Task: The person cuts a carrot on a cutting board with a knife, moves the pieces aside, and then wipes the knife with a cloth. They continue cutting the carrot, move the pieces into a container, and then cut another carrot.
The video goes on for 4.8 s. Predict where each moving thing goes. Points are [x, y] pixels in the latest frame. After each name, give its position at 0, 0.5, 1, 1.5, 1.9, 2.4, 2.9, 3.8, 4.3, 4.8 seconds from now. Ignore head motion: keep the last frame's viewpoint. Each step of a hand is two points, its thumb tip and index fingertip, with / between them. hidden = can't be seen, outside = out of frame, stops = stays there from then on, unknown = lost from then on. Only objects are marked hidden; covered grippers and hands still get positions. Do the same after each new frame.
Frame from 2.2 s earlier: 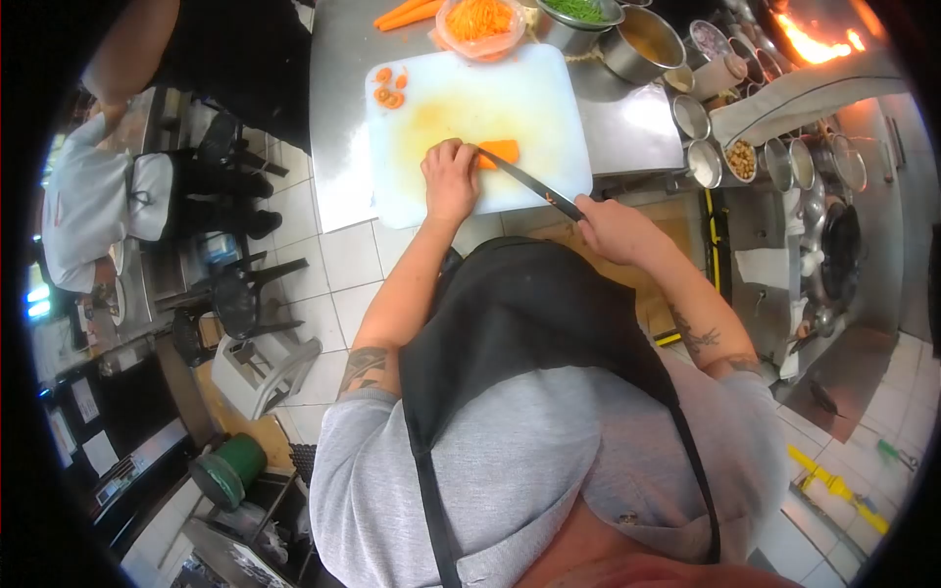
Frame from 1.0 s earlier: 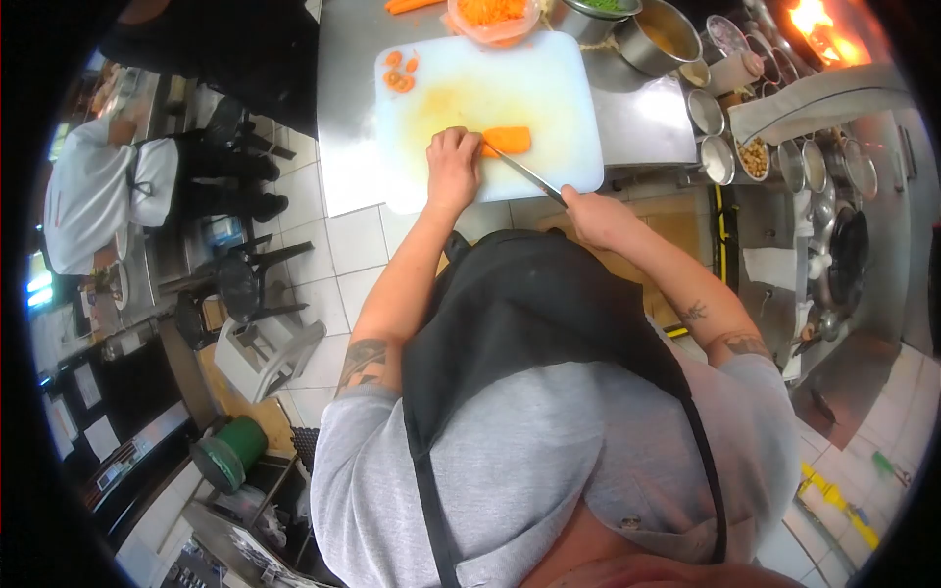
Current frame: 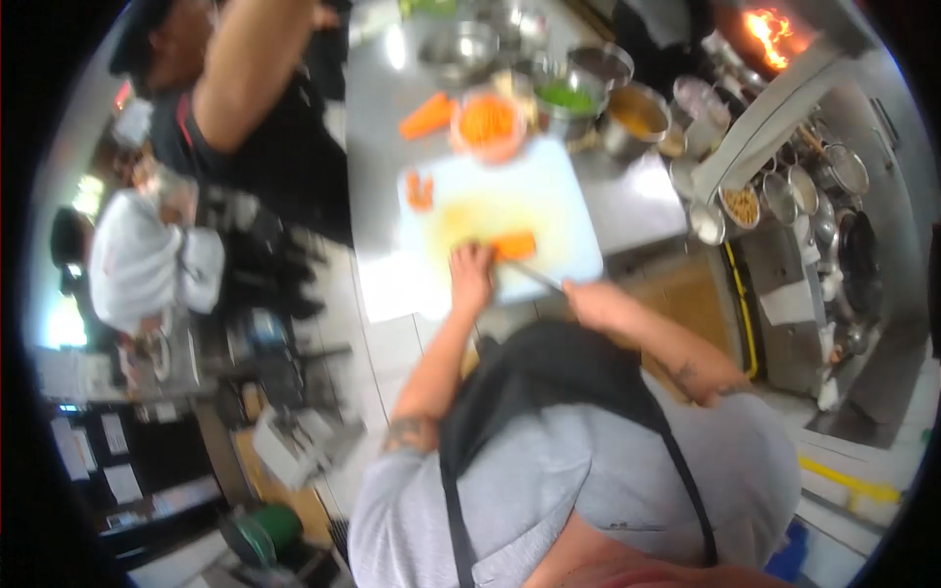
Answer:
chef's knife with orange handle: [535, 276] [565, 241] [534, 259] [535, 272] [533, 275] [527, 266] [553, 243] [561, 243] stops
left hand: [482, 266]/[490, 245] [488, 257]/[485, 248] [483, 259]/[483, 248] [482, 261]/[482, 249] [482, 263]/[483, 250] [474, 256]/[464, 247] [482, 265]/[480, 239] [532, 263]/[514, 227] [682, 159]/[668, 124] [835, 31]/outside
right hand: [572, 299]/[570, 290] [603, 276]/[606, 270] [579, 290]/[581, 281] [583, 299]/[585, 290] [568, 299]/[571, 291] [571, 299]/[576, 289] [586, 283]/[586, 273] [649, 271]/[647, 263] [667, 293]/[663, 289] [756, 281]/[751, 277]

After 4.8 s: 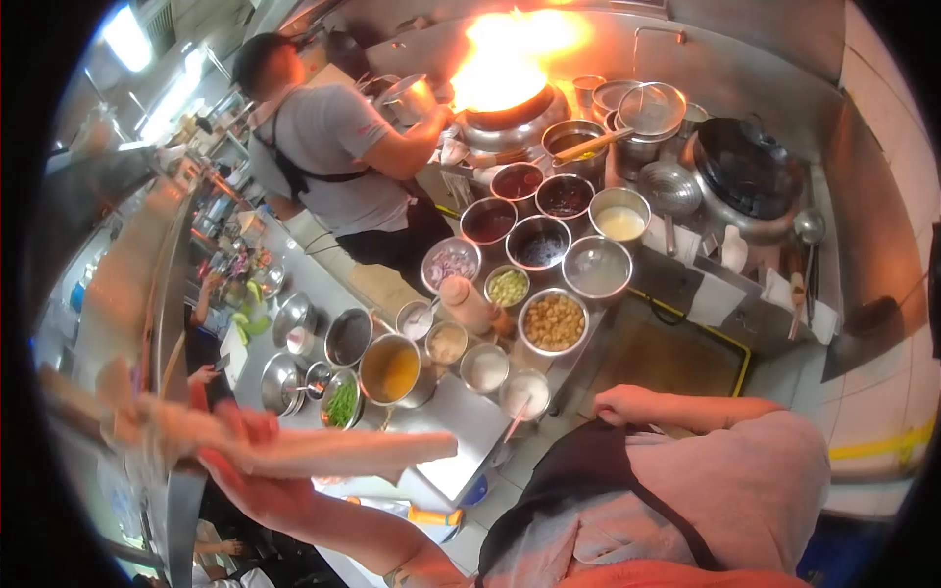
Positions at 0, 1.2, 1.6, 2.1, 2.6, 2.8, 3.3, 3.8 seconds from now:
left hand: [194, 455]/[194, 382] [209, 435]/[206, 431] [208, 432]/[203, 458] [220, 464]/[193, 457] [217, 415]/[213, 457] [214, 412]/[207, 455] [212, 410]/[204, 453] [215, 413]/[213, 457]
right hand: [603, 416]/[597, 415] [745, 348]/[741, 351] [742, 336]/[731, 348] [738, 328]/[730, 339] [734, 327]/[728, 333] [737, 315]/[730, 325] [743, 310]/[733, 320] [744, 319]/[729, 330]

